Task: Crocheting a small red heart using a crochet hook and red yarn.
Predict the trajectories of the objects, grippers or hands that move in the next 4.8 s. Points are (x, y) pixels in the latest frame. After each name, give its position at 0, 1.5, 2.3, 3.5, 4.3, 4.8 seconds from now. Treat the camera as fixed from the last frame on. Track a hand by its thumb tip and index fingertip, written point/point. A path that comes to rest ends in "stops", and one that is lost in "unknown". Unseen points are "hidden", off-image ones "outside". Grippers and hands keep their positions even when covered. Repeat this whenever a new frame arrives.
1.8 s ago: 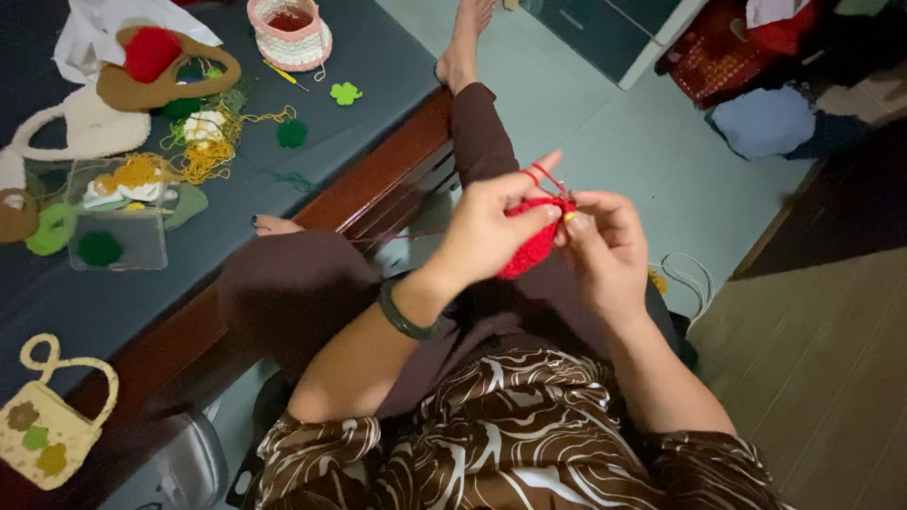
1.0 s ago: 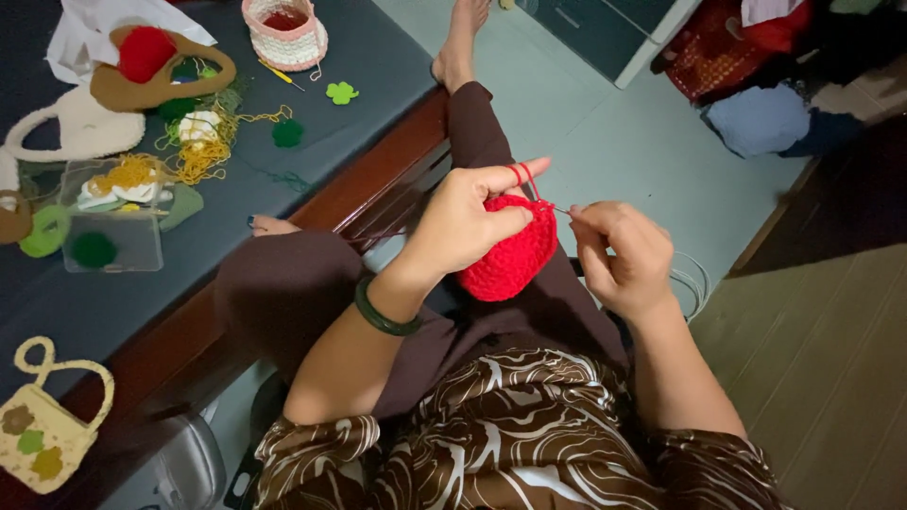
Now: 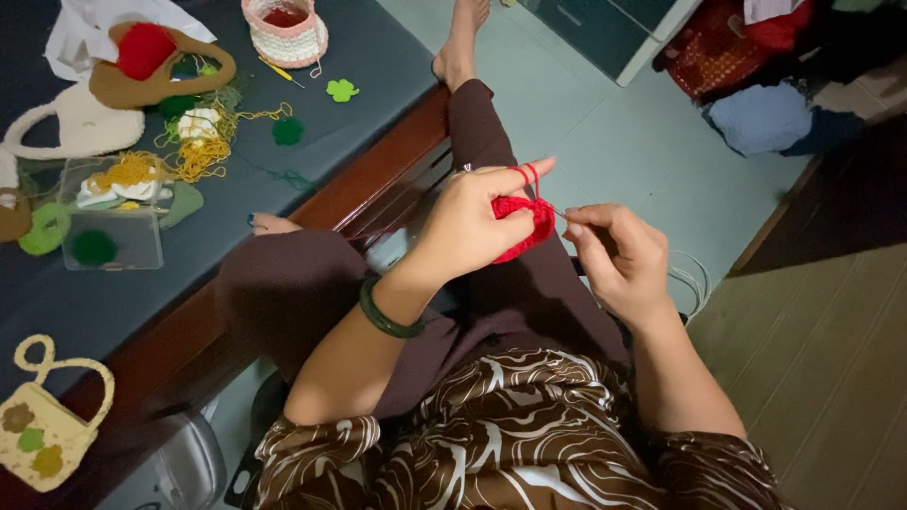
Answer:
red crochet piece with yarn: (526, 231) (552, 209) (540, 222) (527, 214) (526, 211) (536, 245)
left hand: (525, 220)/(552, 178) (540, 222)/(559, 201) (551, 213)/(545, 136) (537, 221)/(552, 135) (526, 216)/(538, 210) (546, 230)/(559, 214)
right hand: (577, 223)/(571, 218) (574, 228)/(560, 204) (590, 221)/(579, 189) (600, 227)/(563, 214) (596, 232)/(563, 214) (578, 237)/(557, 209)

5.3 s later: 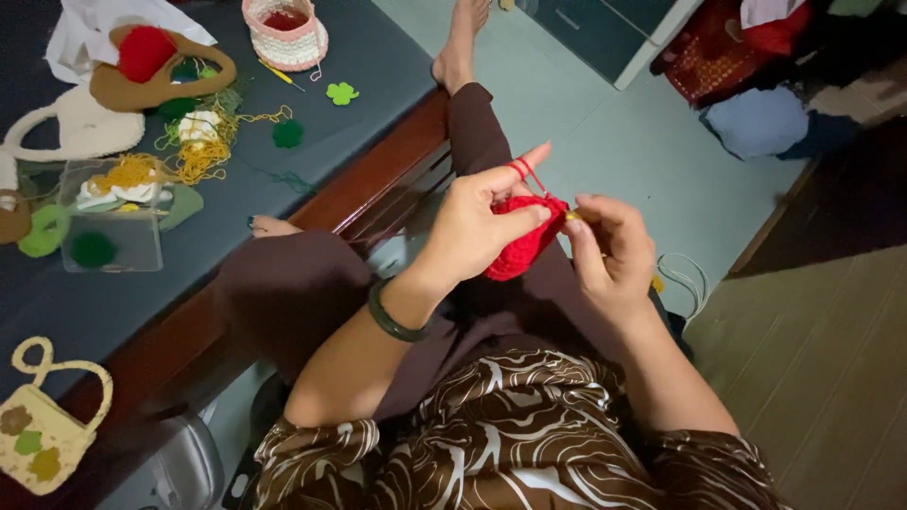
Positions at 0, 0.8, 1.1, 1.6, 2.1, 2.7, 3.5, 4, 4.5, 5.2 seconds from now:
red crochet piece with yarn: (524, 239) (514, 244) (528, 235) (538, 238) (536, 237) (529, 234) (495, 276) (493, 275) (486, 281) (548, 238)
yellow-handled crochet hook: (570, 214) (571, 216) (571, 224) (573, 225) (574, 213) (571, 208) (566, 236) (565, 231) (561, 235) (602, 221)
left hand: (548, 217)/(552, 160) (527, 213)/(551, 193) (526, 219)/(554, 185) (547, 231)/(564, 209) (554, 217)/(556, 214) (538, 221)/(551, 203) (537, 247)/(557, 230) (528, 241)/(562, 229) (517, 238)/(564, 216) (549, 212)/(558, 172)
right hand: (573, 222)/(581, 200) (580, 223)/(572, 219) (579, 226)/(575, 214) (580, 232)/(565, 210) (582, 222)/(581, 202) (588, 219)/(573, 209) (592, 237)/(572, 240) (583, 239)/(570, 233) (584, 241)/(566, 237) (612, 235)/(598, 209)

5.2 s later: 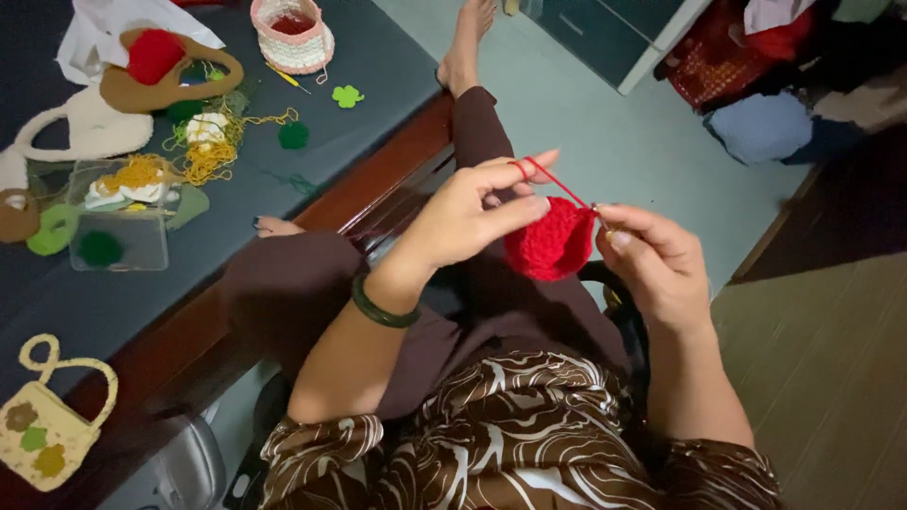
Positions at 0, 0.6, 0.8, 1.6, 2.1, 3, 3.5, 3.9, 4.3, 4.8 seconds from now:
red crochet piece with yarn: (550, 239) (533, 258) (532, 258) (529, 257) (516, 264) (505, 275) (511, 278) (525, 265) (523, 266) (517, 269)
yellow-handled crochet hook: (604, 224) (569, 232) (568, 225) (579, 214) (569, 218) (562, 234) (570, 242) (572, 228) (572, 215) (565, 216)
left hand: (551, 214)/(560, 174) (554, 227)/(567, 187) (557, 216)/(571, 188) (557, 214)/(524, 124) (545, 214)/(539, 113) (527, 220)/(552, 150) (546, 239)/(570, 172) (561, 221)/(565, 157) (549, 221)/(551, 145) (537, 217)/(549, 152)
right hand: (614, 238)/(600, 212) (580, 237)/(564, 219) (580, 228)/(572, 209) (590, 221)/(585, 206) (590, 225)/(574, 218) (579, 240)/(567, 232) (579, 246)/(561, 224) (579, 233)/(574, 209) (582, 226)/(574, 211) (585, 226)/(568, 214)

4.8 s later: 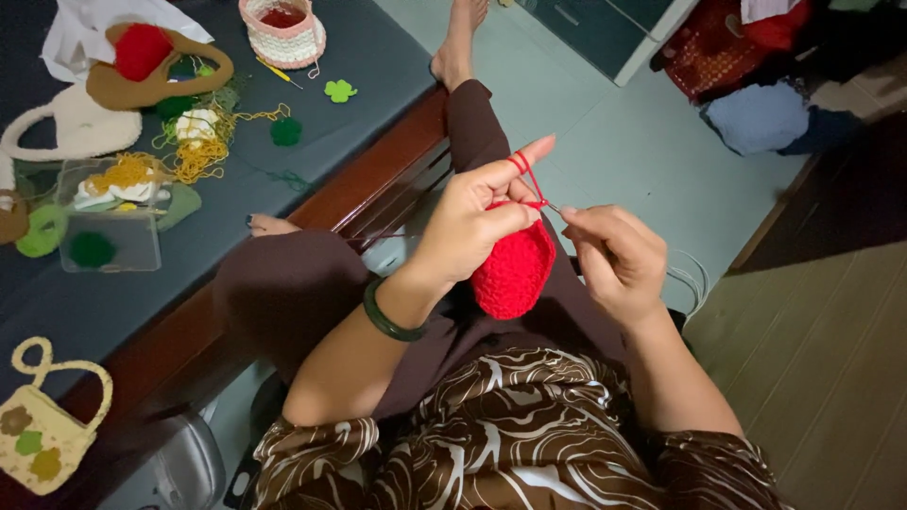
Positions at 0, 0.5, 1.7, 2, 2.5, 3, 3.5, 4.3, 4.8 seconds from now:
red crochet piece with yarn: (513, 266) (512, 272) (533, 237) (538, 228) (532, 225) (516, 211) (536, 207) (525, 227) (538, 246)
yellow-handled crochet hook: (561, 213) (558, 215) (576, 214) (580, 214) (589, 210) (547, 210) (551, 211) (557, 214) (575, 226)
left hand: (533, 214)/(544, 147) (526, 215)/(550, 148) (538, 226)/(566, 197) (551, 231)/(561, 206) (539, 229)/(553, 200) (523, 221)/(535, 207) (534, 221)/(544, 201) (522, 218)/(545, 206) (546, 241)/(526, 244)
right hand: (581, 222)/(564, 210) (579, 225)/(563, 217) (569, 231)/(555, 211) (588, 221)/(577, 187) (597, 218)/(583, 192) (587, 223)/(557, 214) (568, 224)/(551, 205) (594, 232)/(565, 217) (583, 232)/(561, 204)

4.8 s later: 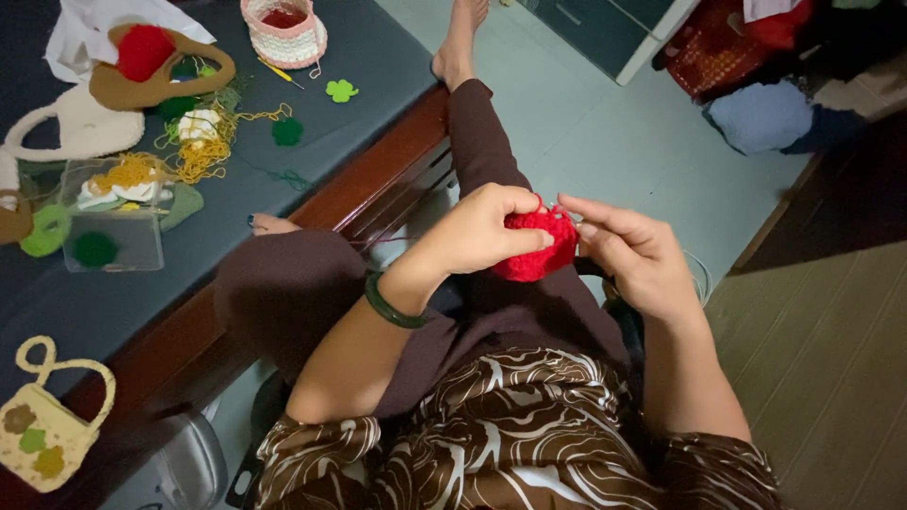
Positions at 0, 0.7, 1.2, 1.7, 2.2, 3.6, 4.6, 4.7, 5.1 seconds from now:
red crochet piece with yarn: (539, 245) (542, 235) (546, 266) (534, 267) (531, 271) (532, 252) stops
yellow-handled crochet hook: (575, 225) (606, 222) (580, 228) (573, 228) (567, 226) (578, 236) (579, 241) (580, 241) (576, 234)
left hand: (546, 241)/(526, 244) (448, 117)/(448, 103) (554, 259)/(580, 190) (564, 228)/(563, 222) (562, 271)/(561, 217) (531, 234)/(553, 189) (527, 229)/(554, 175) stops
right hand: (584, 231)/(562, 204) (614, 231)/(597, 205) (587, 234)/(567, 211) (583, 235)/(565, 213) (575, 232)/(560, 209) (565, 271)/(558, 192) (573, 280)/(553, 199) (574, 279)/(552, 199) (585, 257)/(555, 198)

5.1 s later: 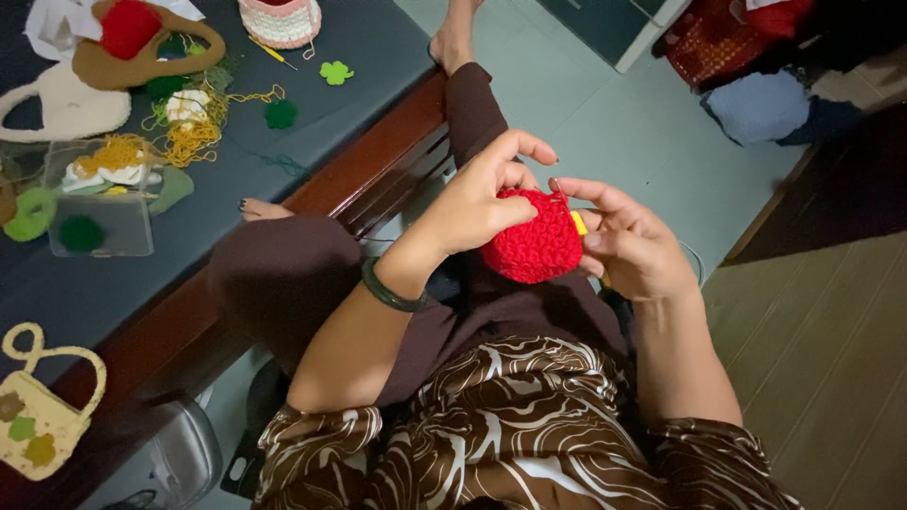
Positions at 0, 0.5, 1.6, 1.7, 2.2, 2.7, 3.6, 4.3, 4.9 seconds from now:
red crochet piece with yarn: (533, 237) (534, 242) (559, 240) (554, 234) (543, 233) (544, 244) (522, 236) (520, 237) (531, 231)
yellow-handled crochet hook: (577, 221) (581, 223) (604, 222) (596, 217) (583, 214) (579, 200) (577, 200) (578, 222) (574, 207)
left hand: (530, 213)/(555, 159) (538, 212)/(555, 162) (568, 232)/(574, 191) (568, 227)/(575, 185) (553, 219)/(571, 170) (566, 214)/(561, 149) (542, 206)/(543, 129) (534, 216)/(554, 147) (559, 206)/(554, 131)
right hand: (586, 245)/(557, 185) (565, 251)/(555, 181) (597, 249)/(591, 197) (598, 234)/(589, 198) (584, 223)/(572, 193) (583, 208)/(579, 187) (585, 204)/(581, 195) (587, 225)/(573, 205) (583, 215)/(581, 189)

